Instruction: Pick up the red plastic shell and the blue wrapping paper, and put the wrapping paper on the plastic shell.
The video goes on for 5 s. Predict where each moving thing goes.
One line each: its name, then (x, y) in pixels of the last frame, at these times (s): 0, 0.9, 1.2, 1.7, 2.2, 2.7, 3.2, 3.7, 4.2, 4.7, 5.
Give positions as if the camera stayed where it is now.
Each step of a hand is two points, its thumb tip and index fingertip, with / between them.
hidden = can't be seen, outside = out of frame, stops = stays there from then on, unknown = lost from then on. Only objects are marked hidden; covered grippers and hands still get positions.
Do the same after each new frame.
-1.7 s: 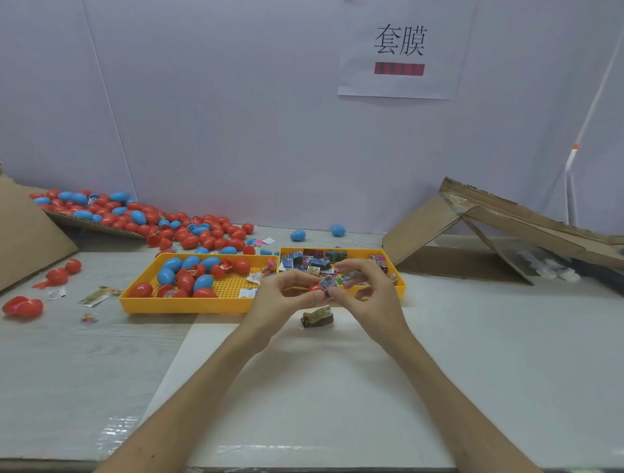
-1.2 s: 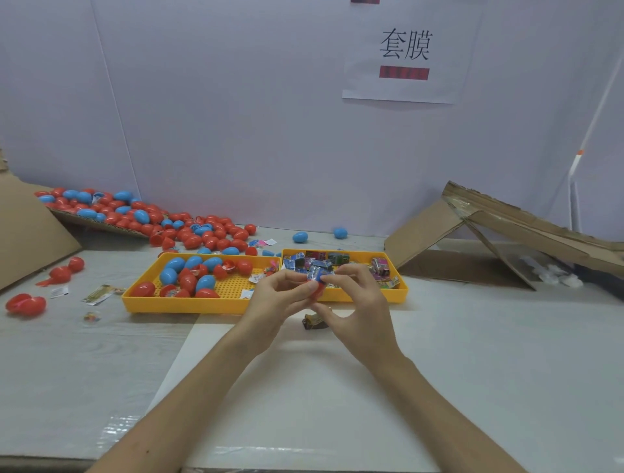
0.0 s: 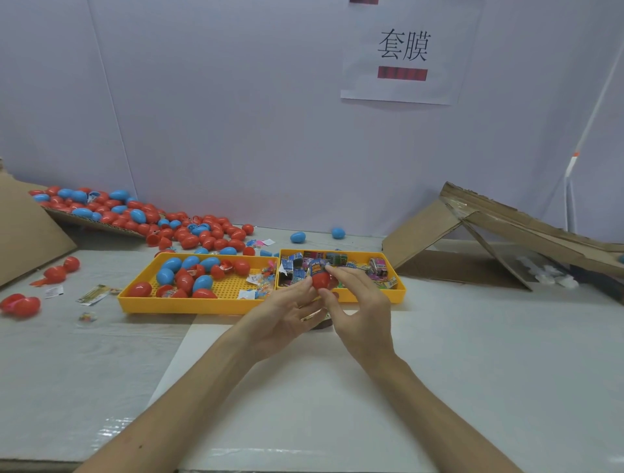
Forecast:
blue wrapping sleeve: (319, 271) (319, 275) (318, 269) (318, 270) (315, 273) (316, 278) (314, 278) (318, 286) stops
left hand: (317, 277)/(333, 279) (319, 275)/(340, 281) (316, 277)/(342, 281) (315, 270)/(340, 276) (317, 267)/(339, 277) (318, 277)/(337, 286) (310, 271)/(320, 269) (317, 282)/(326, 274) (324, 291)/(327, 276) (313, 274)/(328, 268) (317, 274)/(331, 270)

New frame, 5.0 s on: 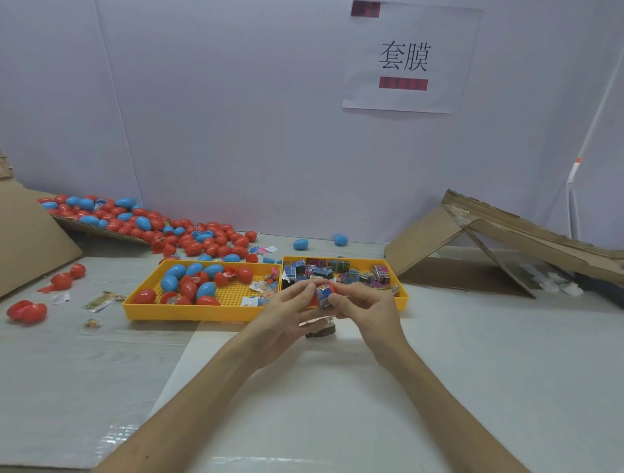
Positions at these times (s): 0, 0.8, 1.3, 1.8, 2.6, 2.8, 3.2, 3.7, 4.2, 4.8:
left hand: (320, 282)/(334, 278) (318, 282)/(338, 288) (322, 286)/(338, 290) (309, 280)/(339, 292) (318, 289)/(340, 300) (321, 290)/(338, 300) (330, 299)/(333, 276) stops
right hand: (331, 294)/(327, 280) (334, 297)/(330, 284) (336, 287)/(332, 293) (325, 297)/(327, 279) (328, 297)/(327, 279) (328, 294)/(326, 276) (334, 288)/(333, 278) (339, 290)/(336, 282) (331, 296)/(333, 279) (332, 300)/(340, 297)

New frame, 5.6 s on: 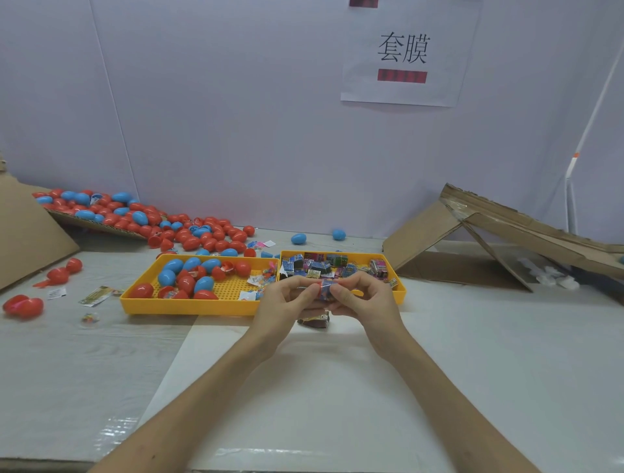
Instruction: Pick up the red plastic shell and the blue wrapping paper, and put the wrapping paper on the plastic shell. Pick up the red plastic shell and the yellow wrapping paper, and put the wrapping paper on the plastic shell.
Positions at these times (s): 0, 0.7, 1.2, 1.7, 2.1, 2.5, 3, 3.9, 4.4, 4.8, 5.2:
red plastic egg shell: (326, 290) (365, 267) (477, 181) hidden hidden hidden hidden hidden hidden hidden hidden
blue wrapping sleeve: (326, 290) (368, 272) (478, 179) hidden hidden hidden hidden hidden hidden hidden hidden
red plastic egg shell: (205, 295) (205, 295) (205, 295) (205, 295) (205, 295) (205, 295) (205, 295) hidden hidden (309, 311) (307, 311)
yellow wrapping sleeve: hidden hidden hidden hidden hidden (322, 317) (337, 319) (341, 302) (341, 299) (338, 307) (335, 315)
left hand: (317, 287)/(323, 284) (320, 313)/(328, 313) (309, 320)/(327, 308) (311, 322)/(324, 286) (310, 322)/(324, 288) (312, 322)/(323, 294) (308, 322)/(323, 294) (216, 285)/(224, 274) (269, 263)/(278, 266) (343, 305)/(334, 304) (338, 314)/(335, 318)
right hand: (331, 288)/(335, 288) (370, 267)/(366, 272) (447, 191)/(426, 199) (337, 323)/(318, 314) (329, 323)/(313, 315) (330, 323)/(321, 318) (342, 317)/(341, 317) (346, 300)/(349, 301) (346, 294)/(346, 293) (332, 310)/(330, 292) (334, 303)/(334, 288)

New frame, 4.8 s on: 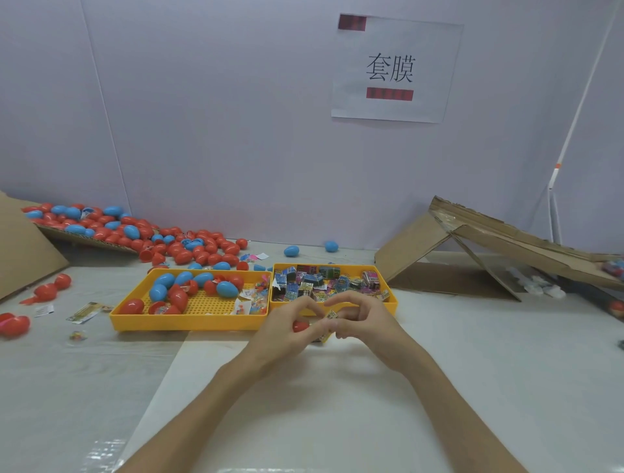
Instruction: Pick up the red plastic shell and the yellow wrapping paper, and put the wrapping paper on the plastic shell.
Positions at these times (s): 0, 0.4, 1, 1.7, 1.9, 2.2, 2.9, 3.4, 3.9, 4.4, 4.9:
red plastic egg shell: (300, 326) (299, 325) (291, 316) (293, 318) (291, 320) (292, 322) (293, 329) (304, 293) (312, 302) (313, 309) (312, 314)
yellow wrapping sleeve: (330, 320) (327, 328) (324, 312) (326, 313) (322, 314) (319, 315) (321, 312) (332, 303) (334, 300) (328, 305) (325, 311)
left hand: (335, 319)/(327, 318) (330, 328)/(327, 331) (323, 313)/(316, 324) (322, 315)/(318, 325) (319, 315)/(314, 327) (312, 321)/(310, 334) (313, 307)/(310, 321) (303, 289)/(311, 281) (311, 295)/(315, 293) (312, 297)/(320, 295) (316, 300)/(323, 304)
right hand: (324, 324)/(323, 305) (326, 316)/(326, 301) (327, 315)/(332, 316) (328, 312)/(326, 314) (326, 314)/(329, 315) (324, 318)/(324, 315) (331, 316)/(320, 303) (339, 307)/(330, 294) (341, 303)/(331, 291) (337, 308)/(327, 299) (328, 311)/(332, 304)

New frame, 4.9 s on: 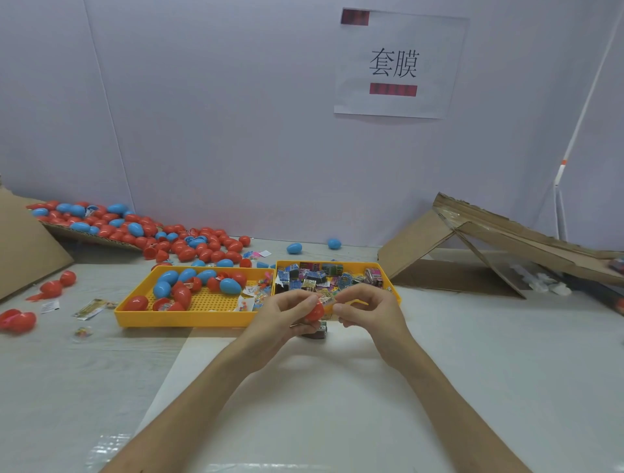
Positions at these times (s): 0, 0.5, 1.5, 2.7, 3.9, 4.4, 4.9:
left hand: (319, 297)/(326, 300) (317, 296)/(323, 302) (324, 309)/(323, 291) (320, 313)/(323, 300) stops
right hand: (331, 308)/(335, 301) (324, 313)/(324, 302) (327, 309)/(331, 303) (327, 310)/(330, 310) stops

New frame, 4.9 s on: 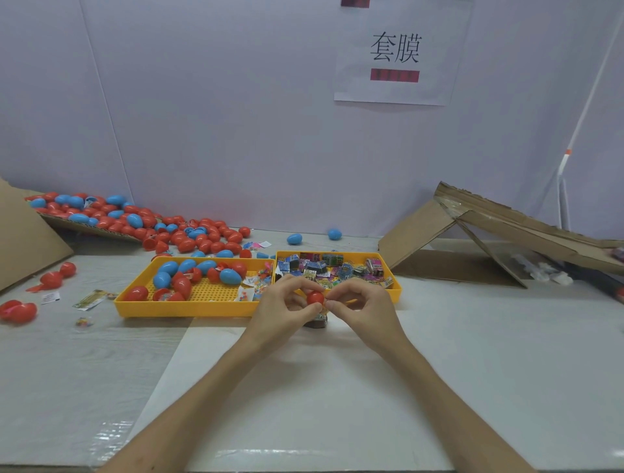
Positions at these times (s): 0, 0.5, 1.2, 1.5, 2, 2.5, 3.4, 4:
yellow wrapping sleeve: (325, 302) (323, 298) (325, 294) (324, 293) (318, 308) (314, 291) (318, 296) (328, 301)
left hand: (322, 303)/(326, 290) (323, 302)/(322, 293) (322, 298)/(320, 282) (322, 302)/(319, 286) (325, 299)/(324, 288) (314, 292)/(325, 278) (320, 296)/(327, 278) (325, 312)/(332, 285)
right hand: (324, 302)/(326, 300) (321, 305)/(321, 290) (320, 306)/(324, 276) (320, 305)/(323, 276) (319, 310)/(313, 281) (317, 300)/(317, 279) (325, 290)/(318, 278) (330, 292)/(322, 289)

